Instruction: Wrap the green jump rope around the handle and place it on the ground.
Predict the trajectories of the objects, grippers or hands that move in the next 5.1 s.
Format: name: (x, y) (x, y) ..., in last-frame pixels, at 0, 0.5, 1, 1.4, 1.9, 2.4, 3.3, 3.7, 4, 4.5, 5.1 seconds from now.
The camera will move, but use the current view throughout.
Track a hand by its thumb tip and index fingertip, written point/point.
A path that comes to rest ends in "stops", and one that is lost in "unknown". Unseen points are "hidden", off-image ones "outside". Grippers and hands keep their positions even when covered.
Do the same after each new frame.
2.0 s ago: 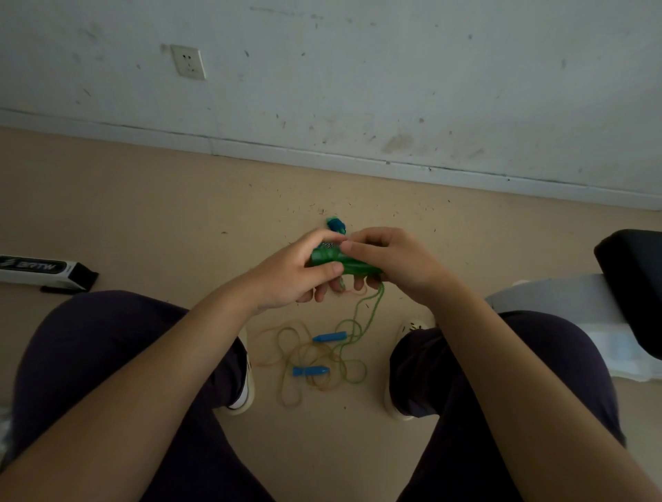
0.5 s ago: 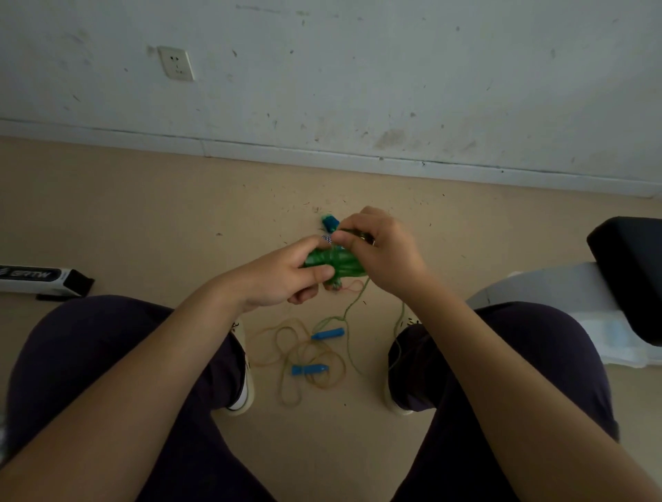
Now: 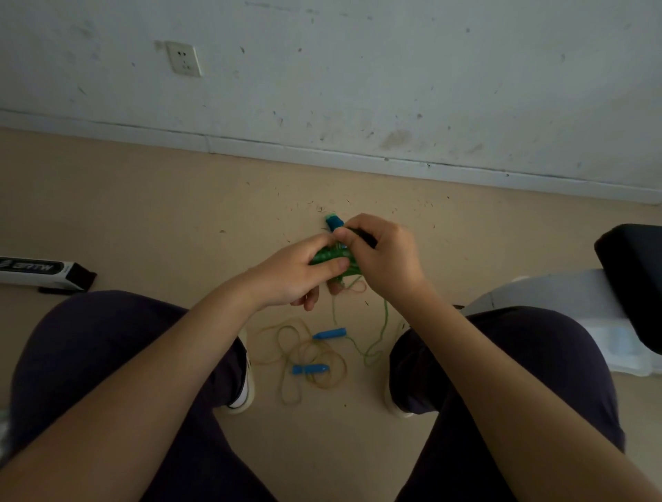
green jump rope: (334, 258) (343, 269) (333, 234) (322, 225) (333, 259) (331, 262) (328, 245) (316, 219) (316, 229) (325, 258) (331, 258)
left hand: (347, 258)/(352, 252) (347, 270)/(347, 260) (333, 235)/(332, 229) (320, 225)/(312, 226) (344, 264)/(339, 259) (348, 277)/(341, 260) (343, 254)/(342, 228) (317, 225)/(311, 217) (325, 233)/(314, 226) (340, 272)/(333, 253) (341, 278)/(336, 249)
right hand: (341, 228)/(340, 237) (334, 242)/(346, 250) (349, 215)/(333, 241) (326, 257)/(330, 273) (340, 256)/(348, 248) (329, 247)/(340, 248) (334, 227)/(335, 241) (326, 260)/(321, 270) (336, 247)/(340, 257) (330, 259)/(331, 252) (336, 252)/(349, 238)

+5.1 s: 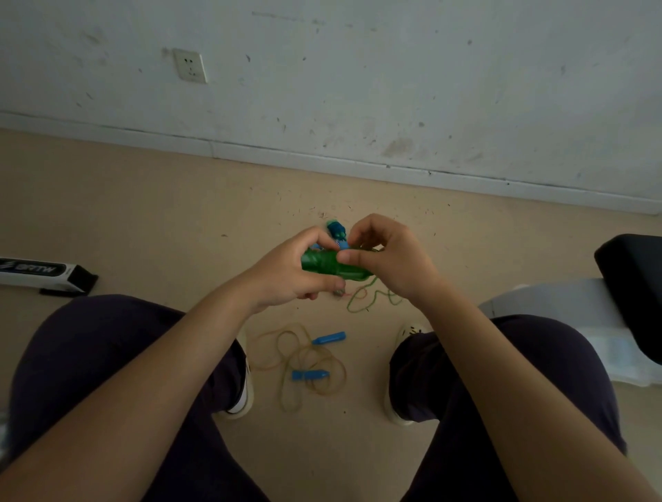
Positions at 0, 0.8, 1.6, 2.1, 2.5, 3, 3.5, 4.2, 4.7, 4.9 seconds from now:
green jump rope: (333, 264) (333, 268) (338, 255) (339, 254) (319, 220) (313, 216) (325, 259) (335, 273) (334, 272) (334, 265)
left hand: (343, 284)/(338, 255) (347, 283)/(350, 241) (336, 245)/(346, 240) (351, 250)/(350, 247) (320, 219)/(322, 215) (326, 220)/(322, 213) (343, 276)/(337, 256) (345, 291)/(352, 270) (343, 289)/(340, 262) (349, 279)/(344, 234)
right hand: (338, 258)/(351, 245) (333, 263)/(354, 262) (346, 232)/(346, 252) (341, 237)/(345, 257) (346, 246)/(335, 239) (340, 236)/(338, 248) (344, 249)/(345, 261) (329, 251)/(337, 259) (330, 251)/(350, 253) (335, 241)/(333, 252)

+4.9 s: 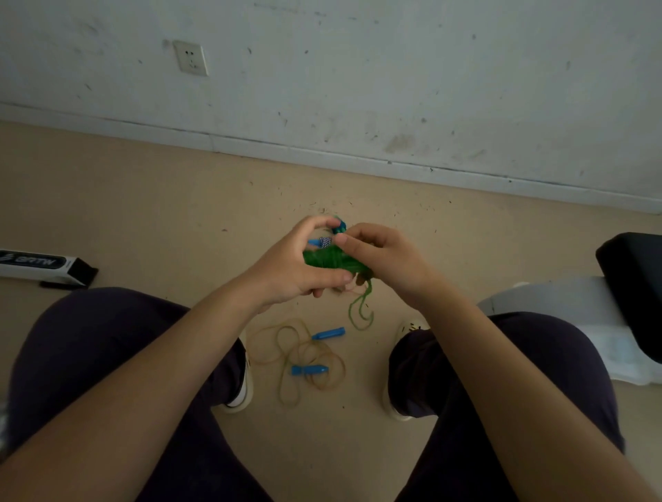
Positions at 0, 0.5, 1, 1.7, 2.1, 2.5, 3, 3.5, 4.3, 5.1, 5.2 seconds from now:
green jump rope: (335, 260) (293, 203) (324, 247) (332, 264) (330, 263) (327, 260) (312, 211) (310, 217) (328, 260) (330, 256) (327, 246)
left hand: (350, 274)/(345, 229) (304, 210)/(297, 202) (336, 267)/(338, 245) (348, 281)/(345, 259) (344, 272)/(339, 266) (345, 274)/(339, 212) (323, 219)/(320, 202) (321, 220)/(311, 208) (346, 280)/(345, 254) (351, 271)/(352, 225) (348, 258)/(346, 230)
right hand: (336, 236)/(334, 247) (333, 254)/(326, 264) (343, 244)/(342, 245) (326, 256)/(362, 240) (330, 253)/(360, 220) (328, 255)/(318, 247) (333, 247)/(324, 262) (321, 259)/(326, 277) (333, 251)/(331, 249) (334, 237)/(346, 248) (338, 227)/(339, 243)

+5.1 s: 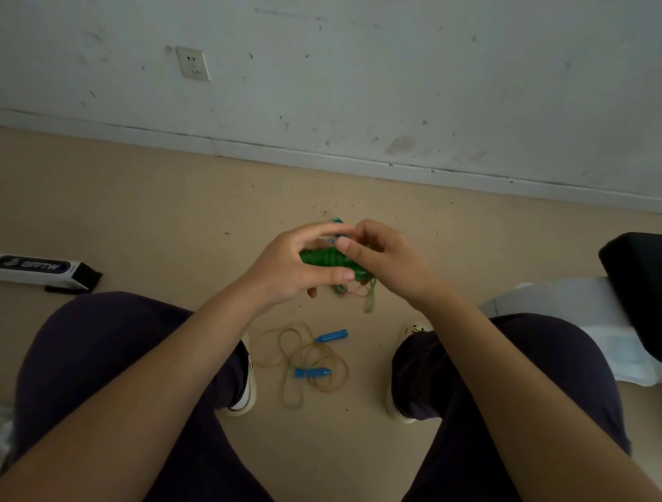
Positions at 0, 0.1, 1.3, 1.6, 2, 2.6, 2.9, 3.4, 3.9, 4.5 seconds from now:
green jump rope: (332, 259) (329, 249) (326, 260) (329, 263) (314, 239) (293, 221) (296, 221) (307, 232) (319, 239) (322, 244)
left hand: (353, 274)/(354, 228) (350, 261)/(348, 233) (341, 265)/(337, 248) (351, 267)/(345, 258) (335, 239)/(315, 241) (309, 215)/(302, 219) (309, 214)/(305, 220) (324, 228)/(316, 234) (337, 240)/(330, 236) (345, 255)/(337, 243)
right hand: (336, 240)/(348, 250) (340, 230)/(341, 246) (350, 243)/(348, 242) (347, 243)/(347, 241) (361, 231)/(365, 236) (359, 236)/(351, 231) (363, 227)/(357, 225) (372, 216)/(360, 209) (360, 229)/(360, 218) (346, 236)/(353, 226)

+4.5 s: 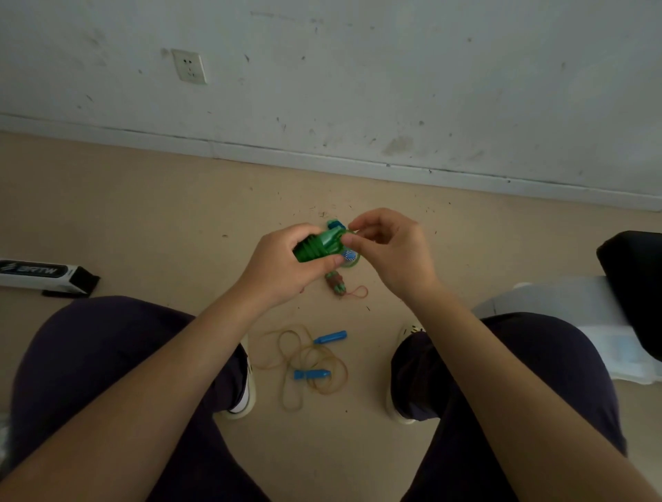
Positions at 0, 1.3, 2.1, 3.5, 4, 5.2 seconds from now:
green jump rope: (320, 245) (322, 253) (316, 252) (321, 253) (319, 264) (318, 262)
right hand: (343, 237)/(350, 228) (344, 243)/(350, 243) (340, 250)/(340, 245) (337, 252)/(348, 247) (340, 253)/(337, 255) (351, 235)/(347, 246)

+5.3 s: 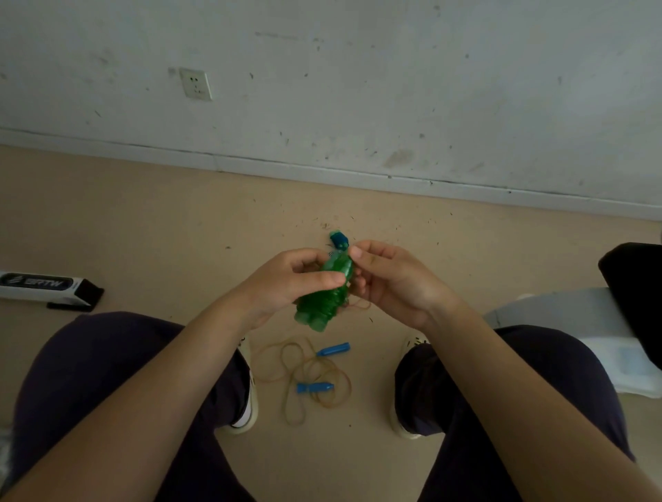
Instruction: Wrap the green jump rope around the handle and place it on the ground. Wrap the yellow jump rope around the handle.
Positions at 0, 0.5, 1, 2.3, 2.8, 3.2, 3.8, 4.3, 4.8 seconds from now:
green jump rope: (325, 292) (332, 270) (336, 269) (336, 233) (329, 286) (322, 274) stops
yellow jump rope with blue handles: (310, 376) (310, 376) (310, 376) (310, 376) (310, 376) (310, 376) (312, 376) (323, 321) (332, 338)
left hand: (352, 280)/(346, 274) (365, 290)/(349, 284) (364, 278)/(339, 282) (312, 227)/(310, 222) (315, 273)/(312, 274) (306, 299)/(298, 296) (313, 349)/(308, 352) (325, 214)/(327, 230) (335, 202)/(340, 225)
right hand: (349, 252)/(349, 263) (351, 245)/(362, 255) (362, 239)/(374, 249) (359, 218)/(360, 225) (341, 274)/(346, 274) (335, 290)/(344, 288) (321, 347)/(324, 342) (340, 235)/(339, 237) (351, 186)/(344, 199)

